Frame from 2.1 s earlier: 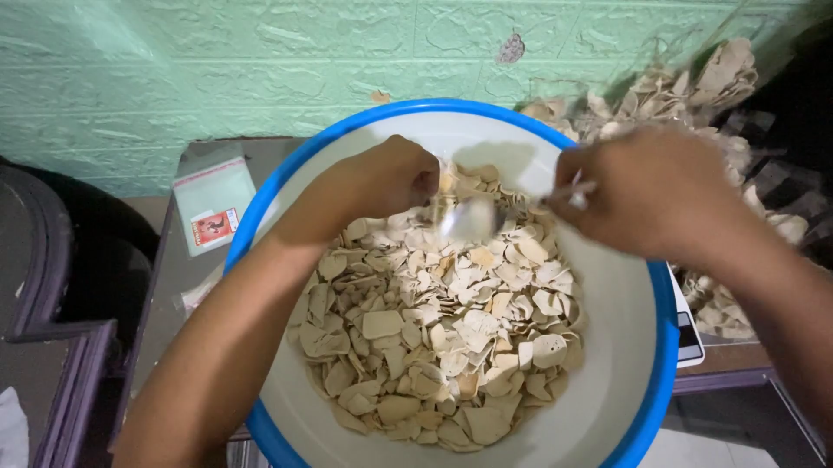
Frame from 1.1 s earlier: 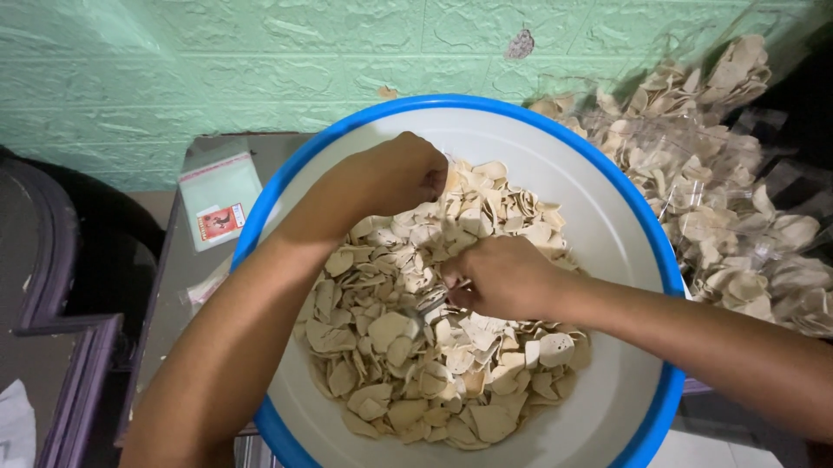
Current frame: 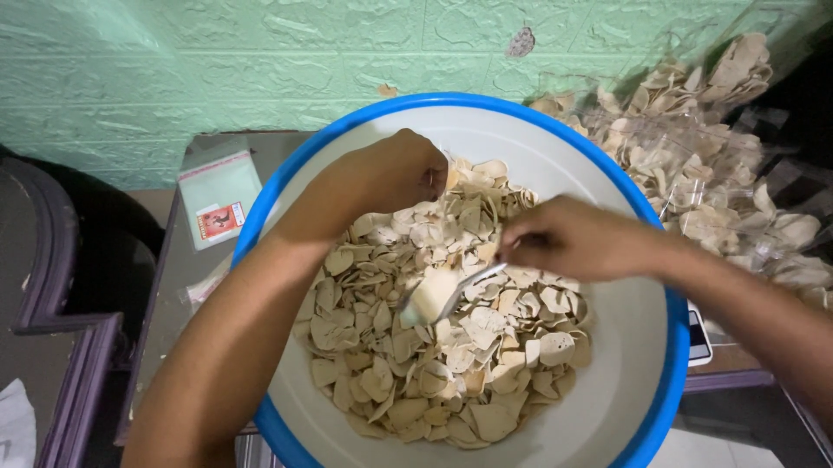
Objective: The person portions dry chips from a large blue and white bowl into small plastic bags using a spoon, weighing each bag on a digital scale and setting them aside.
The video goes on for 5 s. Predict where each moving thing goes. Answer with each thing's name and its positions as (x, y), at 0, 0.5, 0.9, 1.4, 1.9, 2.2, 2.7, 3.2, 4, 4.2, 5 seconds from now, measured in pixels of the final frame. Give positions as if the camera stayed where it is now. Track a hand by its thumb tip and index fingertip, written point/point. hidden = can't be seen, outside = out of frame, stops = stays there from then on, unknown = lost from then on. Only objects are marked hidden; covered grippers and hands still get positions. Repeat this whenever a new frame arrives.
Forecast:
metal spoon: (462, 286) (511, 140) (479, 141) (488, 75) (456, 115) (459, 115) (487, 133) (474, 275) (508, 310) (509, 334) (522, 371)
small clear plastic bag of chips: (450, 190) (455, 191) (450, 195) (458, 195) (465, 197) (471, 199) (469, 197) (470, 188) stops
left hand: (430, 190)/(436, 190) (421, 186)/(436, 206) (432, 186)/(436, 203) (441, 179)/(446, 199) (449, 188)/(459, 186) (452, 193)/(460, 191) (444, 193)/(448, 196) stops
right hand: (510, 258)/(497, 263) (543, 126)/(563, 125) (504, 125)/(529, 132) (510, 106)/(538, 82) (493, 157)/(498, 159) (493, 164)/(497, 165) (523, 159)/(539, 143) (512, 261)/(514, 254) (535, 295)/(532, 288) (537, 317)/(531, 314) (544, 345)/(539, 342)

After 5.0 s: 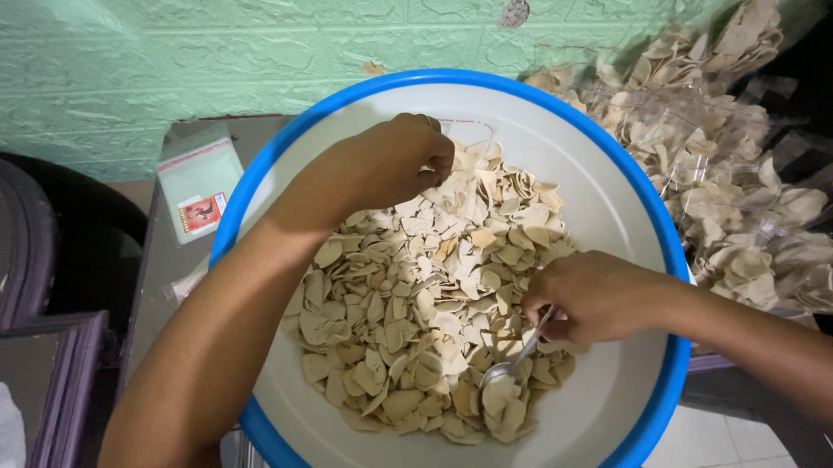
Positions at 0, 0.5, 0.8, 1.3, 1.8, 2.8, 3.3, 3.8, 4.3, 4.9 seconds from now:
metal spoon: (521, 356) (523, 364) (544, 276) (526, 114) (573, 102) (581, 261) (567, 307) (552, 355) (553, 336) (529, 109)
right hand: (543, 329)/(538, 327) (547, 332)/(545, 333) (595, 247)/(585, 252) (582, 87)/(609, 85) (632, 76)/(648, 70) (623, 230)/(627, 238) (580, 288)/(600, 291) (571, 328)/(573, 325) (577, 306)/(578, 312) (561, 68)/(598, 82)

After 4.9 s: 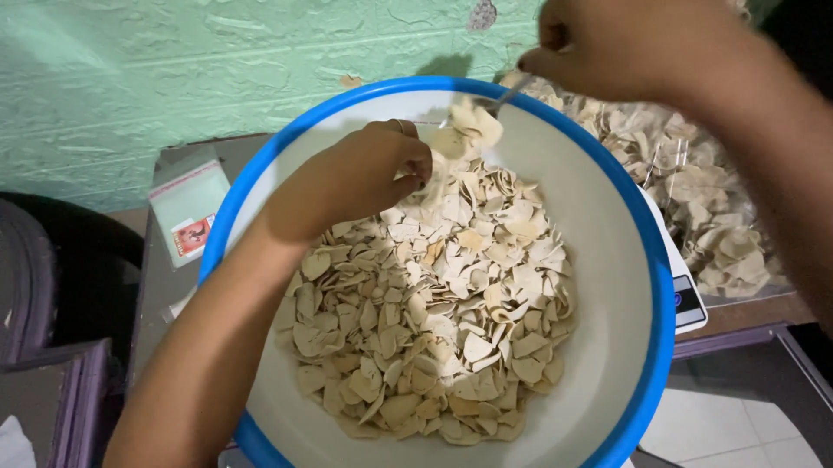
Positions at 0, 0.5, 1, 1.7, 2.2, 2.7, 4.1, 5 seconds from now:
metal spoon: (496, 107) (461, 61) outside outside outside (545, 9) (666, 153) (693, 148)
small clear plastic bag of chips: (436, 173) (435, 168) (462, 156) (470, 143) (438, 100) (444, 100) (623, 226) (618, 233)
left hand: (414, 179)/(423, 185) (419, 176)/(421, 189) (448, 142)/(448, 144) (487, 203)/(487, 104) (473, 152)/(432, 70) (484, 165)/(453, 82) (393, 183)/(407, 151) (396, 184)/(411, 150)
right hand: (521, 64)/(561, 74) (501, 19)/(551, 57) (481, 90)/(504, 71) (523, 51)/(562, 51) (617, 19)/(556, 61) (492, 138)/(503, 82) (652, 201)/(647, 222) (714, 184)/(664, 204)

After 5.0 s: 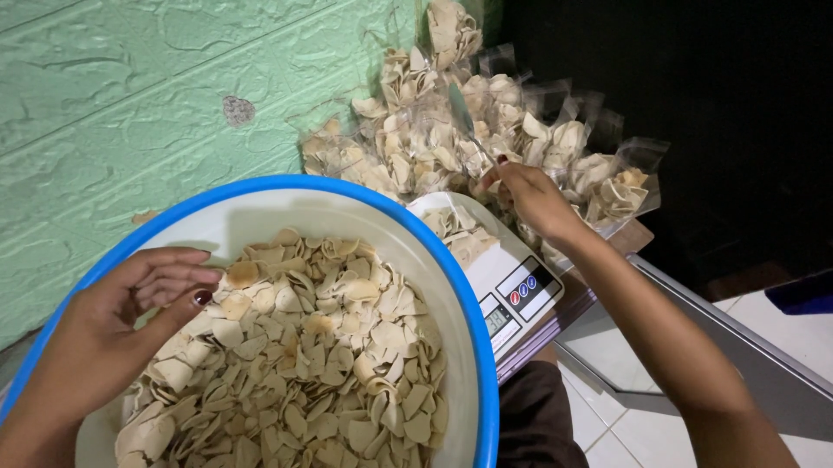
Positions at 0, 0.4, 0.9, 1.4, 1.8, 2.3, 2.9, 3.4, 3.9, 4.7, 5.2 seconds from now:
metal spoon: (475, 138) (482, 128) (457, 163) (524, 61) (192, 50) (96, 106) (165, 198) (203, 225) (194, 216) (143, 137) (155, 67)
small clear plastic bag of chips: (458, 231) (458, 231) (458, 224) (450, 141) (149, 214) (106, 240) (137, 252) (154, 252) (146, 246) (104, 230) (145, 175)
left hand: (203, 298)/(209, 257) (202, 298)/(209, 256) (205, 296)/(211, 256) (207, 291)/(204, 248) (206, 284)/(158, 204) (188, 253)/(138, 212) (192, 266)/(135, 235) (200, 276)/(156, 241) (192, 272)/(134, 234) (172, 246)/(134, 217) (189, 258)/(118, 175)
right hand: (504, 161)/(480, 191) (504, 171)/(498, 176) (458, 195)/(459, 212) (502, 123)/(496, 131) (212, 143)/(205, 164) (177, 139)/(168, 149) (213, 181)/(222, 185) (226, 219)/(243, 219) (215, 212)/(249, 209) (187, 183)/(199, 165) (188, 111)/(199, 136)

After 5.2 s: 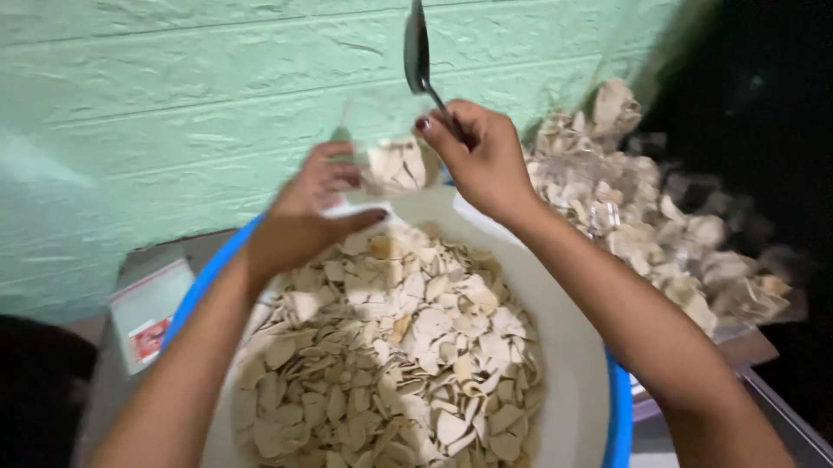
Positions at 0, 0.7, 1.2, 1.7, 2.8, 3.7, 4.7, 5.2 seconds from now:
metal spoon: (428, 88) (640, 160) (580, 228) (626, 211) (590, 223) (619, 207) (645, 181) (570, 51)
small clear plastic bag of chips: (397, 153) (600, 209) (593, 273) (592, 278) (590, 275) (591, 276) (614, 240) (436, 131)
left hand: (389, 220)/(356, 149) (320, 240)/(277, 193) (323, 239)/(282, 188) (321, 240)/(284, 186) (317, 237)/(282, 182) (316, 239)/(281, 184) (333, 232)/(296, 177) (392, 203)/(373, 115)
right hand: (430, 122)/(430, 139) (641, 191)/(628, 193) (595, 247)/(589, 243) (636, 231)/(630, 227) (584, 253)/(570, 253) (611, 231)/(606, 242) (619, 223)/(618, 224) (495, 73)/(502, 71)

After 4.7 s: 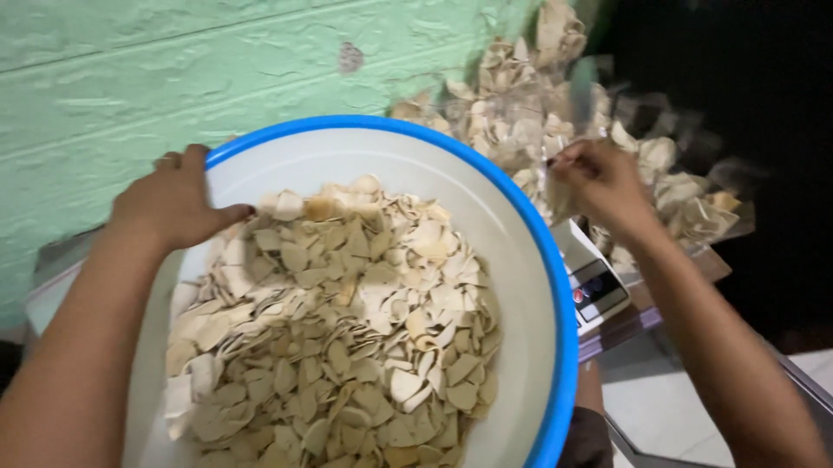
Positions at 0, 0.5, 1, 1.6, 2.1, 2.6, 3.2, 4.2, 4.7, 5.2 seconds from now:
metal spoon: (581, 117) outside (294, 41) (322, 161) (352, 169) (349, 180) (339, 199) (319, 213) (305, 190) (323, 122)
small clear plastic bag of chips: (553, 185) (315, 75) (177, 95) (196, 122) (194, 127) (192, 130) (192, 130) (201, 136) (197, 141) (219, 169)
left hand: (251, 211)/(201, 154) (272, 167)/(251, 66) (224, 138)/(201, 88) (220, 143)/(171, 98) (227, 149)/(200, 106) (231, 154)/(205, 115) (231, 153)/(202, 115) (234, 163)/(207, 119) (223, 169)/(199, 125) (234, 214)/(223, 153)
right hand: (558, 166)/(557, 167) outside (298, 71)/(314, 92) (356, 134)/(354, 147) (396, 123)/(390, 150) (383, 143)/(368, 162) (361, 168)/(355, 189) (320, 204)/(322, 212) (305, 185)/(326, 187) (317, 48)/(356, 76)

